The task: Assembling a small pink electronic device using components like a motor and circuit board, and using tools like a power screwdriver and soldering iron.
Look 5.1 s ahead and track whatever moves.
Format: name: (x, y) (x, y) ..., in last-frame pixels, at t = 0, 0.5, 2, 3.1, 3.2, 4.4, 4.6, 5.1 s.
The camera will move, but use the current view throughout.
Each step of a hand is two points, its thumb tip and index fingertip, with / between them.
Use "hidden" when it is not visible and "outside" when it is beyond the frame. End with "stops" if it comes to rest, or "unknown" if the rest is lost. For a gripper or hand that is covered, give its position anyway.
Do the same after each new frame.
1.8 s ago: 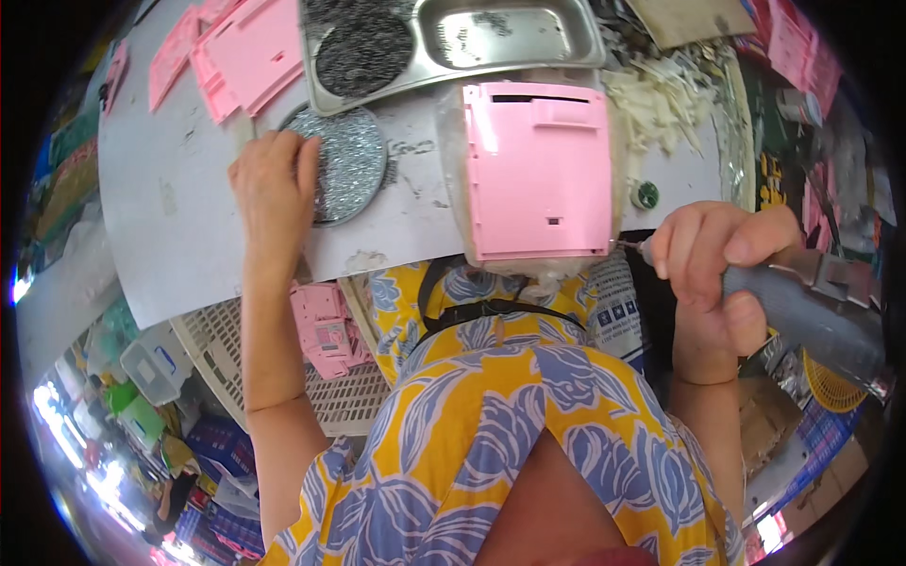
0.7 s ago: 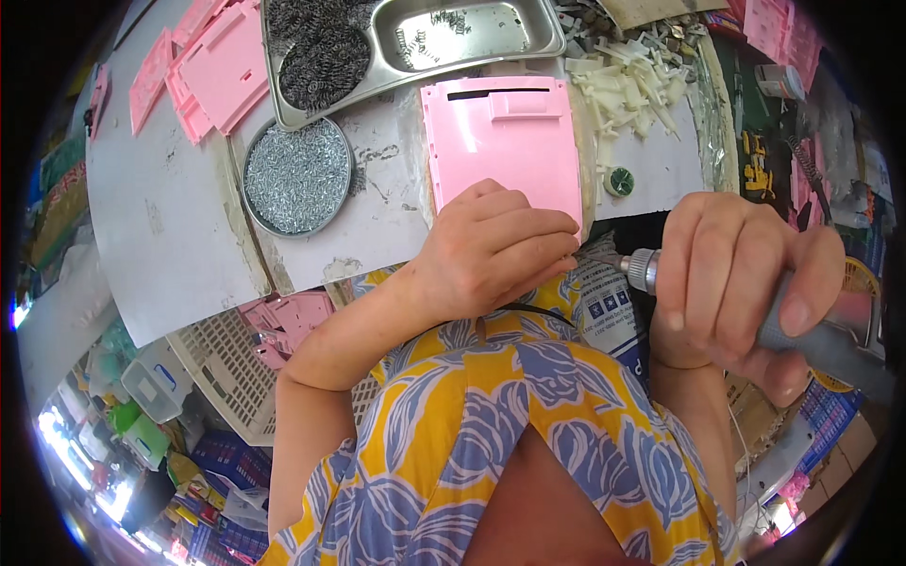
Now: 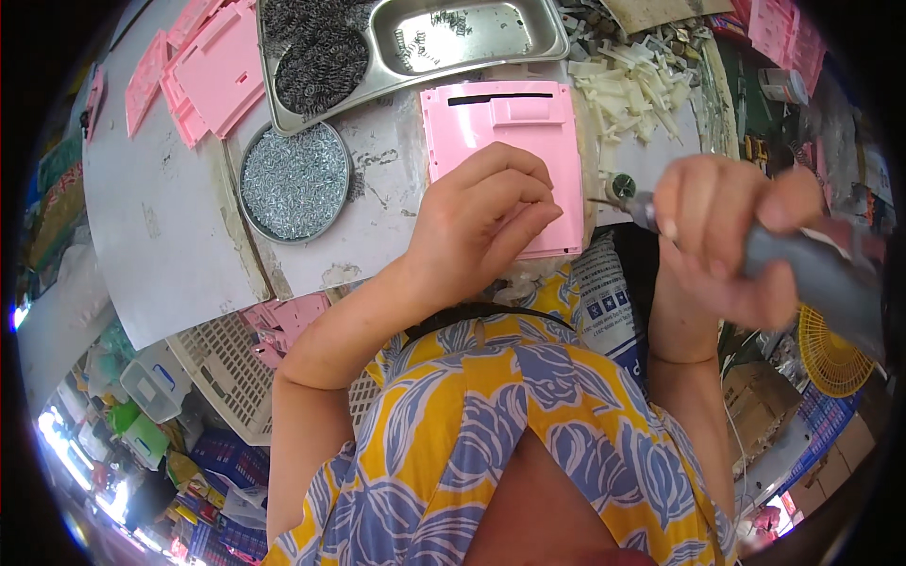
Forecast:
grey power screwdriver: (800, 269) (812, 349) (796, 259) (756, 69) (752, 65) outside outside (530, 53)
left hand: (545, 211)/(542, 206) (552, 221)/(569, 243) (550, 201)/(557, 188) (284, 161)/(280, 158) (284, 161)/(282, 157) (372, 164)/(377, 156) (402, 169)/(399, 159) (431, 166)/(428, 151)
right hand: (775, 301)/(775, 214) (783, 453)/(819, 367) (772, 318)/(759, 208) (740, 77)/outside (738, 83)/outside (439, 14)/(430, 5) (408, 33)/(408, 24) (567, 92)/(428, 29)

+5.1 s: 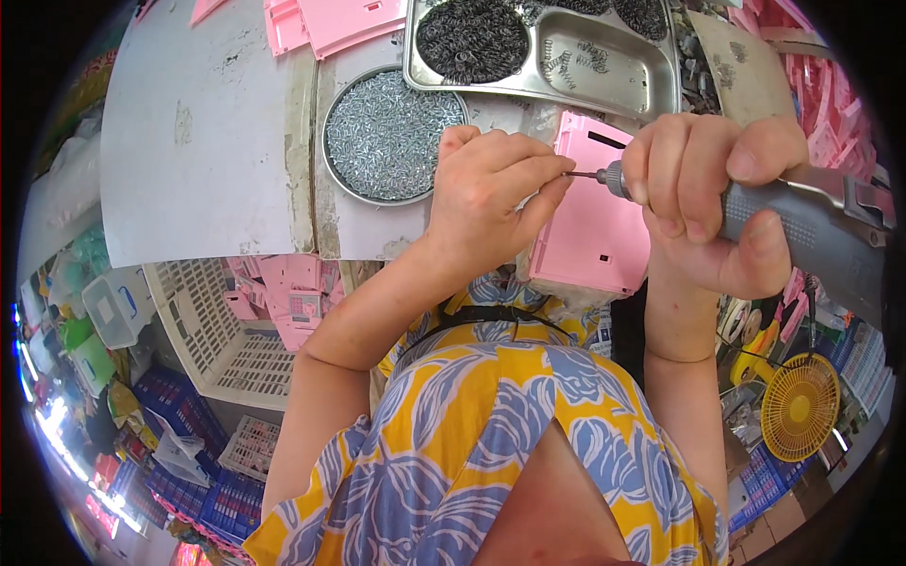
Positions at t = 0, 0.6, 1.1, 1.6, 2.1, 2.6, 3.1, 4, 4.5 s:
grey power screwdriver: (786, 226) (728, 183) (782, 261) (757, 338) (651, 436) (833, 361) (850, 334) hidden hidden
closed pink device case: (597, 209) (597, 209) (597, 209) (597, 209) (601, 190) (637, 221) (277, 316) hidden hidden
left hand: (553, 182)/(562, 169) (432, 128)/(418, 121) (544, 217)/(528, 207) (553, 265)/(566, 243) (518, 237)/(551, 229) (652, 193)/(649, 154) (269, 322)/(270, 327) unknown
right hand: (779, 244)/(753, 170) (583, 173)/(606, 151) (758, 285)/(731, 210) (732, 370)/(725, 299) (553, 370)/(583, 323) unknown

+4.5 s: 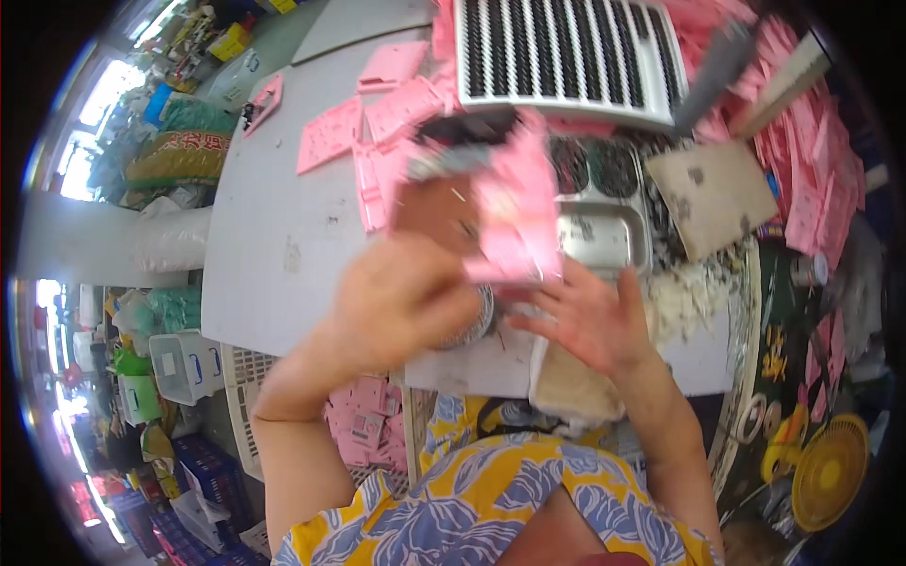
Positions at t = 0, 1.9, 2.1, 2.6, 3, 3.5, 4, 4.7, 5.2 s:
open pink housing with circuit board: (478, 198) (600, 350) (595, 347) (595, 349) (591, 348) (591, 347) (590, 349) (602, 348) (600, 350)
left hand: (443, 282)/(456, 277) (587, 420)/(604, 392) (594, 428)/(618, 415) (544, 415)/(553, 406) (521, 427)/(519, 424) (497, 444)/(500, 445) (483, 440)/(479, 453) (535, 406)/(541, 389) (542, 408)/(549, 399)
right hand: (631, 263)/(536, 251) (641, 374)/(648, 374) (628, 473)/(631, 456) (584, 429)/(590, 396) (551, 409)/(557, 399) (548, 406)/(552, 397) (546, 401)/(551, 393) (548, 406)/(555, 401) (686, 76)/(684, 66)

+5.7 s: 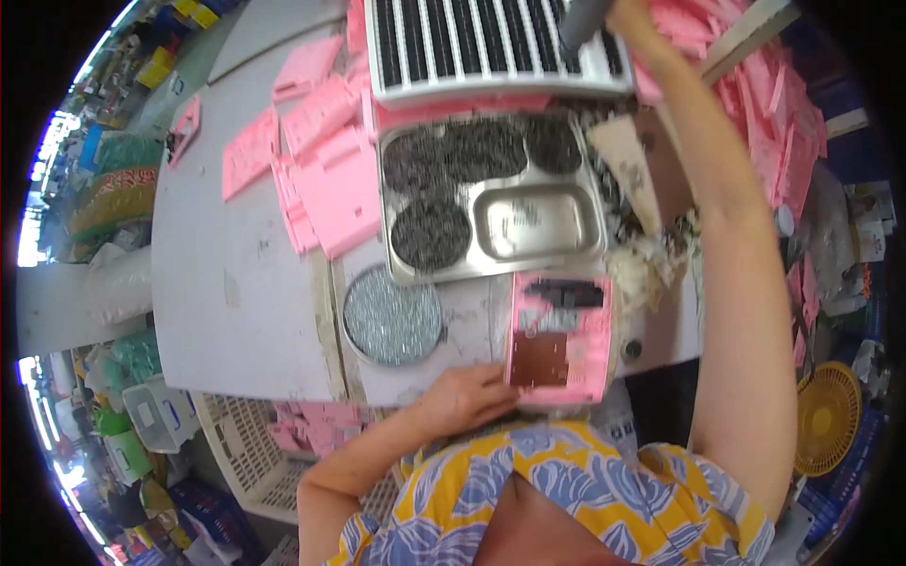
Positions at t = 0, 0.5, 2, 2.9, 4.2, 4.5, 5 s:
white plastic latch: hidden hidden hidden (682, 380) (584, 350) stops
left hand: (509, 406)/(511, 395) (499, 404)/(508, 393) (518, 212)/(515, 200) (583, 382)/(577, 357) (549, 383)/(557, 376) stops
right hand: outside (582, 383)/(584, 375) (674, 293)/(675, 281) (691, 401)/(664, 358) (602, 357)/(602, 343) (592, 359)/(591, 343) (667, 297)/(669, 279)

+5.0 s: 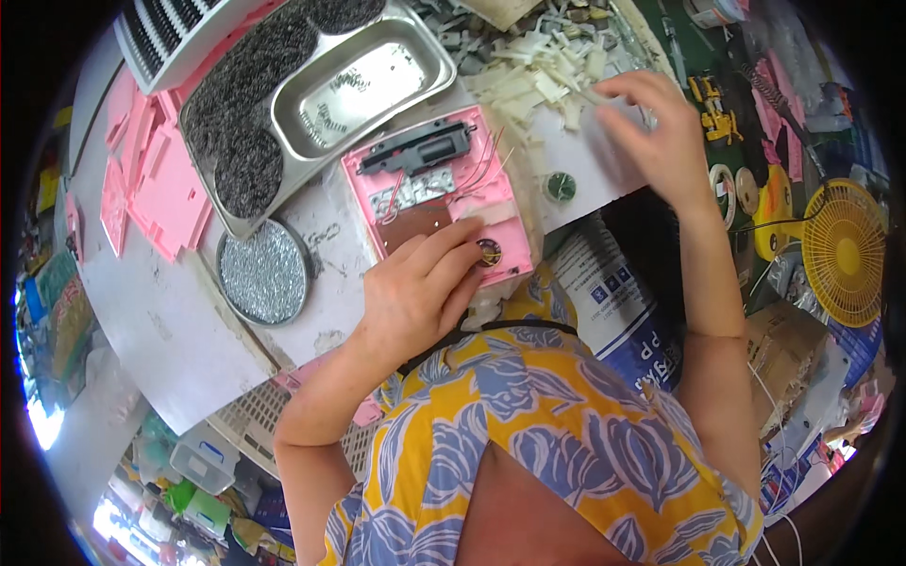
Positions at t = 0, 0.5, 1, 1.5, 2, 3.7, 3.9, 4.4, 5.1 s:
small grey motor: hidden (639, 52) (578, 131) (604, 161) (639, 162) (621, 170) (585, 184) (568, 181) (560, 193)
left hand: (473, 275)/(475, 250) (461, 261)/(465, 228) (560, 152)/(551, 119) (565, 114)/(589, 95) outside outside (490, 50)/(493, 55) (443, 273)/(449, 254) (444, 251)/(445, 238)
right hand: (604, 113)/(600, 89) (634, 60)/(643, 48) (571, 152)/(579, 113) (615, 168)/(599, 118) (646, 179)/(633, 134) (624, 191)/(621, 151) (593, 202)/(587, 170) (575, 195)/(566, 164) (562, 216)/(557, 169)

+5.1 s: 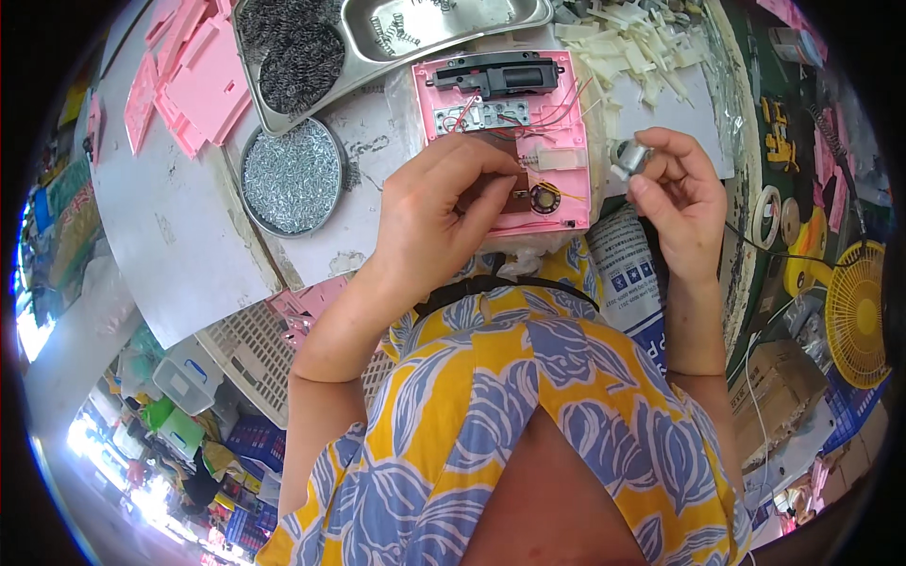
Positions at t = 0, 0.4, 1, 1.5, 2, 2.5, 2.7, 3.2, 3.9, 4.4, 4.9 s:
small grey motor: (630, 157) (620, 178) (628, 168) (579, 186) (568, 196) (558, 226) (565, 230) (554, 230) (652, 178) (563, 121) (554, 114)
left hand: (501, 184)/(507, 170) (535, 202)/(534, 185) (515, 206)/(527, 189) (534, 216)/(543, 184) (540, 218)/(542, 172) (528, 243)/(525, 204) (527, 237)/(529, 223) (518, 228)/(519, 218) (554, 135)/(545, 127) (481, 146)/(483, 138) (490, 123)/(481, 114)
right hand: (628, 181)/(631, 133) (618, 202)/(623, 152) (628, 195)/(628, 142) (584, 213)/(575, 152) (563, 226)/(572, 161) (564, 246)/(561, 201) (566, 255)/(569, 214) (557, 252)/(566, 219) (646, 190)/(669, 169) (574, 137)/(576, 106) (571, 123)/(572, 96)

